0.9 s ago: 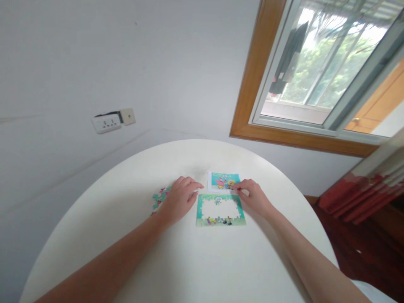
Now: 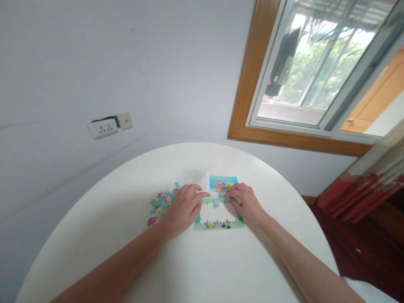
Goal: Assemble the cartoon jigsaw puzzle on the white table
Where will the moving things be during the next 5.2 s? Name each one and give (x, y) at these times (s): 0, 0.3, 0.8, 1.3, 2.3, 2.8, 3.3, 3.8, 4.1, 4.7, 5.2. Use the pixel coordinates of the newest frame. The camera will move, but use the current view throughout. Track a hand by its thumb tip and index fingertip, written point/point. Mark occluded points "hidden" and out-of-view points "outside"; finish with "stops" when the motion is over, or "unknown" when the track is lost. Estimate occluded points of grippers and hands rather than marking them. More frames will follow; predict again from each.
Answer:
left hand: (199, 202)/(210, 197) (187, 192)/(195, 184) (166, 193)/(172, 188) (162, 203)/(163, 194) (168, 198)/(176, 194) (166, 201)/(172, 197) (162, 213)/(169, 202) (160, 203)/(167, 196) (160, 198)/(166, 191) (164, 204)/(171, 191) (159, 203)/(169, 192)
right hand: (233, 199)/(224, 199) (235, 198)/(226, 197) (235, 197)/(226, 196) (233, 198)/(225, 198) (191, 198)/(188, 199) (189, 199)/(185, 199) (188, 200)/(184, 199) (192, 199)/(188, 195) (190, 201)/(186, 199) (187, 204)/(185, 199) (184, 209)/(184, 206)

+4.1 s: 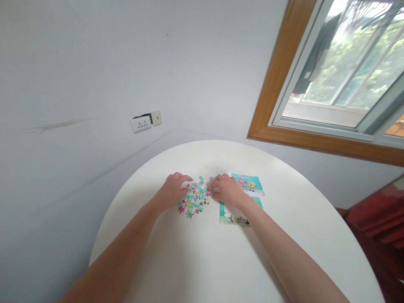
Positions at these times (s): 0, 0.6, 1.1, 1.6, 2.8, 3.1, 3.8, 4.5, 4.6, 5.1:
left hand: (188, 188)/(192, 182) (191, 194)/(196, 183) (187, 192)/(195, 184) (192, 194)/(196, 191) (187, 190)/(190, 189) (189, 190)/(190, 189) (184, 212)/(188, 200) (183, 204)/(187, 198) (183, 204)/(188, 198) (183, 204)/(187, 202)
right hand: (214, 193)/(210, 192) (211, 196)/(209, 192) (209, 200)/(208, 198) (207, 200)/(208, 196) (206, 201)/(207, 197) (204, 199)/(208, 196) (203, 211)/(200, 205) (206, 203)/(202, 204) (206, 201)/(202, 203) (206, 199)/(202, 201)

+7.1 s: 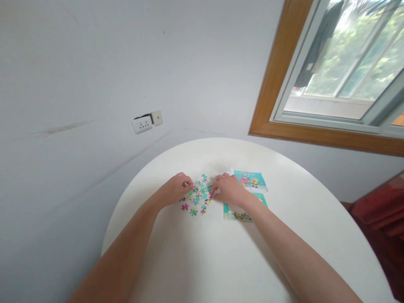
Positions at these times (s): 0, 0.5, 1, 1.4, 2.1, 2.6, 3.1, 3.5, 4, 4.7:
yellow and black patterned puzzle piece: hidden hidden hidden hidden hidden hidden hidden (198, 192) (197, 189) (222, 185)
left hand: (194, 185)/(192, 188) (201, 185)/(200, 188) (201, 182)/(201, 186) (194, 186)/(195, 184) (191, 191)/(194, 186) (190, 190)/(194, 186) (194, 193)/(197, 188) (192, 193)/(195, 189) (193, 193)/(194, 190) (222, 182)/(218, 182)

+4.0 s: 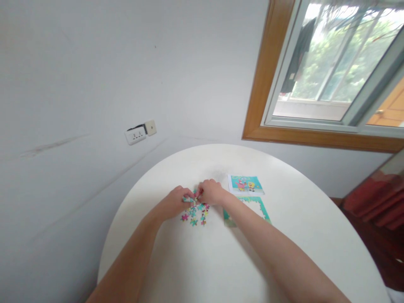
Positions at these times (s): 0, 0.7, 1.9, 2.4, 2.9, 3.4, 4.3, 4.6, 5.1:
yellow and black patterned puzzle piece: (196, 198) (221, 193) (250, 202) (250, 203) (242, 204) (213, 191) (210, 194) (210, 194) hidden
left hand: (192, 203)/(193, 200) (221, 189)/(217, 189) (230, 203)/(239, 201) (226, 199)/(231, 197) (235, 200)/(238, 202) (213, 189)/(209, 193) (206, 192)/(205, 193) (187, 193)/(188, 193) (180, 208)/(185, 204)
right hand: (198, 203)/(197, 198) (227, 195)/(225, 196) (251, 201)/(251, 204) (253, 200)/(253, 205) (245, 203)/(246, 208) (251, 198)/(246, 200) (251, 200)/(246, 202) (250, 200)/(244, 202) (208, 206)/(202, 205)

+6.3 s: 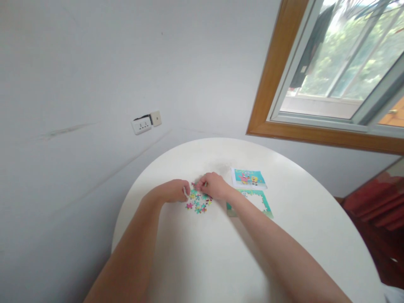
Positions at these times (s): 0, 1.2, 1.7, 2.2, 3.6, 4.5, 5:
pink and dark puzzle piece: (195, 185) (206, 188) (212, 185) hidden hidden hidden hidden
left hand: (183, 199)/(188, 196) (186, 191)/(193, 188) (188, 191)/(193, 189) (183, 189)/(188, 186) (189, 185)/(191, 182) (196, 184)/(201, 180) (200, 186)/(206, 183)
right hand: (201, 188)/(198, 189) (212, 194)/(206, 191) (215, 188)/(211, 189) (209, 189)/(206, 188) (215, 183)/(208, 180) (219, 184)/(213, 182) (218, 184)/(217, 182)

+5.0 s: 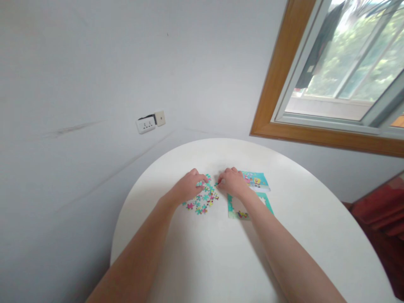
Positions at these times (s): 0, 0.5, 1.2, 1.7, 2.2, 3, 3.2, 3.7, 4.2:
left hand: (202, 186)/(208, 183) (197, 185)/(203, 181) (196, 184)/(200, 181) (187, 186)/(190, 182) (186, 185)/(189, 181) (182, 201)/(182, 201) (182, 201)/(181, 201) (183, 199)/(180, 202) (180, 202)/(183, 206)
right hand: (219, 185)/(219, 183) (215, 202)/(210, 200) (211, 196)/(205, 197) (197, 198)/(193, 195) (195, 198)/(192, 193) (205, 188)/(206, 190) (204, 188)/(203, 186) (192, 210)/(191, 206) (192, 210)/(191, 208)

